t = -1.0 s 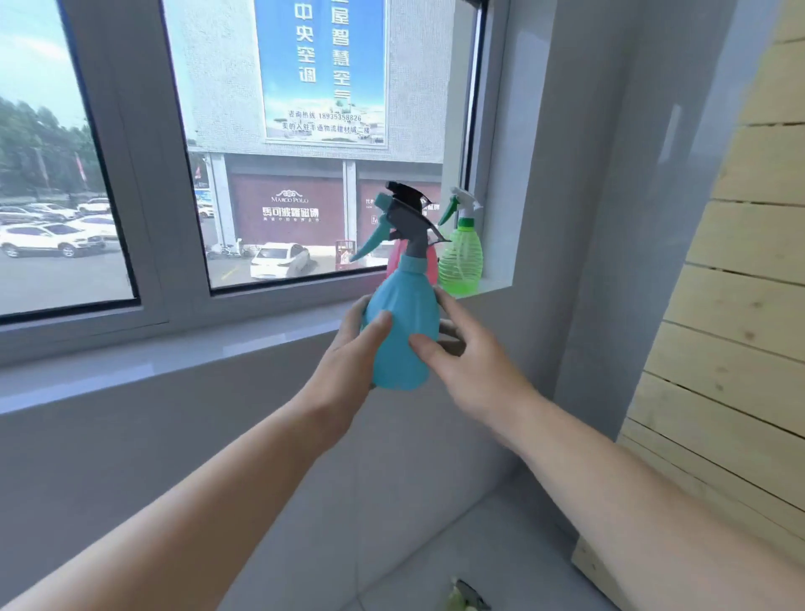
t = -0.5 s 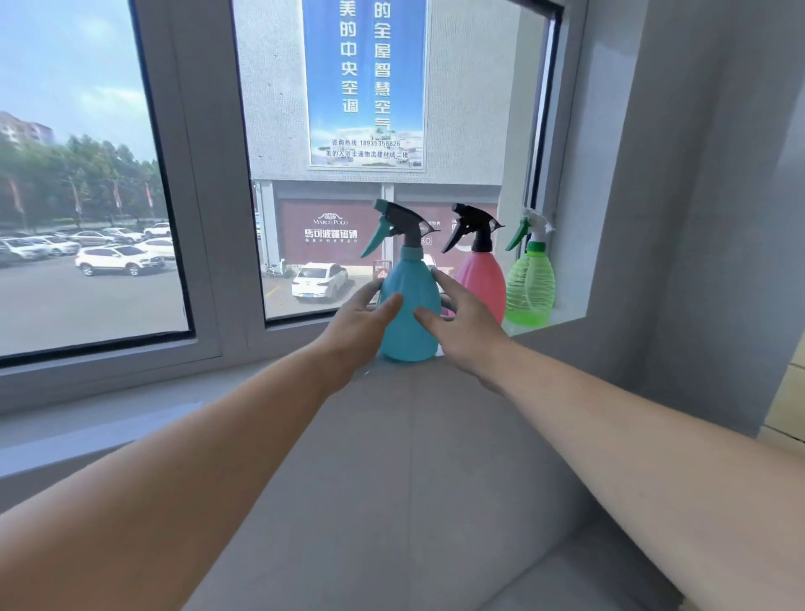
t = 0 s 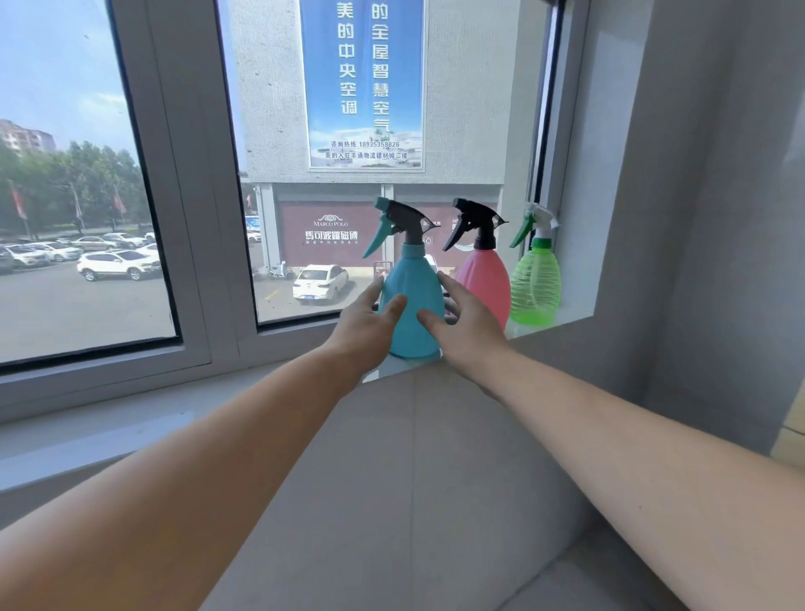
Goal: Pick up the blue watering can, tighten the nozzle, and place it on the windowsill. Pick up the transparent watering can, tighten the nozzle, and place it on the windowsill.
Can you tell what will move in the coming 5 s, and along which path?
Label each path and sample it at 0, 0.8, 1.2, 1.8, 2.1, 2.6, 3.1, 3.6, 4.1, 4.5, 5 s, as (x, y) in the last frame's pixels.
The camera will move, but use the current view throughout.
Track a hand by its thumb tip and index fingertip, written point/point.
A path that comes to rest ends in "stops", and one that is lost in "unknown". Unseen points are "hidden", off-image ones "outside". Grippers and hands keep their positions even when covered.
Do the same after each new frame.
left hand: (410, 295)/(387, 279) (535, 605)/outside outside outside outside outside outside outside outside outside outside
right hand: (415, 310)/(434, 268) outside outside outside outside outside outside outside outside outside outside

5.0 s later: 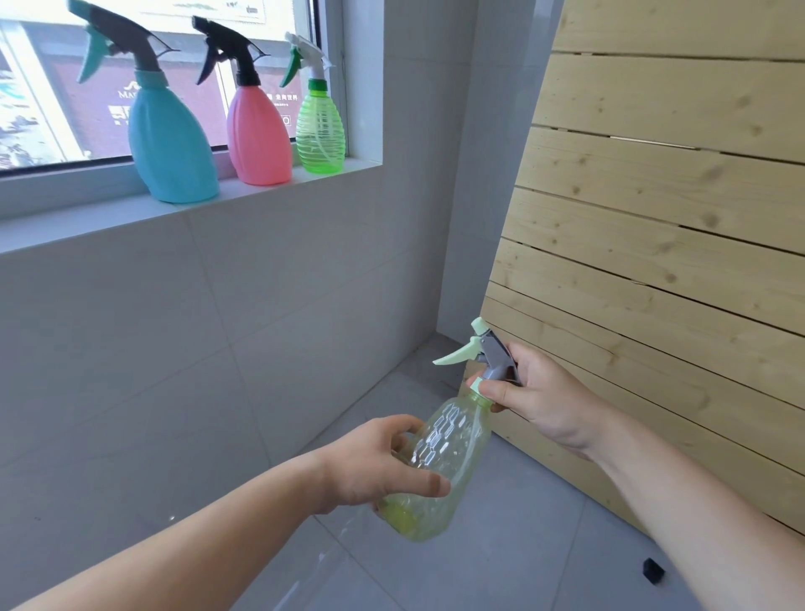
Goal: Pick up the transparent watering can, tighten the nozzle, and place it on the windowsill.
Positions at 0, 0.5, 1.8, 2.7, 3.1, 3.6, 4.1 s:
transparent yellow-green bottle: (438, 466) (436, 453) (436, 447) (434, 429) (319, 330) outside outside
gray and pale green spray nozzle with tube: (492, 353) (496, 344) (492, 338) (480, 305) (321, 179) outside outside
left hand: (448, 492)/(438, 454) (444, 476)/(441, 446) (447, 470)/(440, 431) (461, 436)/(438, 419) (310, 311)/(328, 304) outside outside
right hand: (475, 385)/(476, 373) (473, 375)/(471, 362) (469, 368)/(469, 349) (467, 331)/(463, 327) (356, 328)/(343, 300) outside outside/(27, 127)

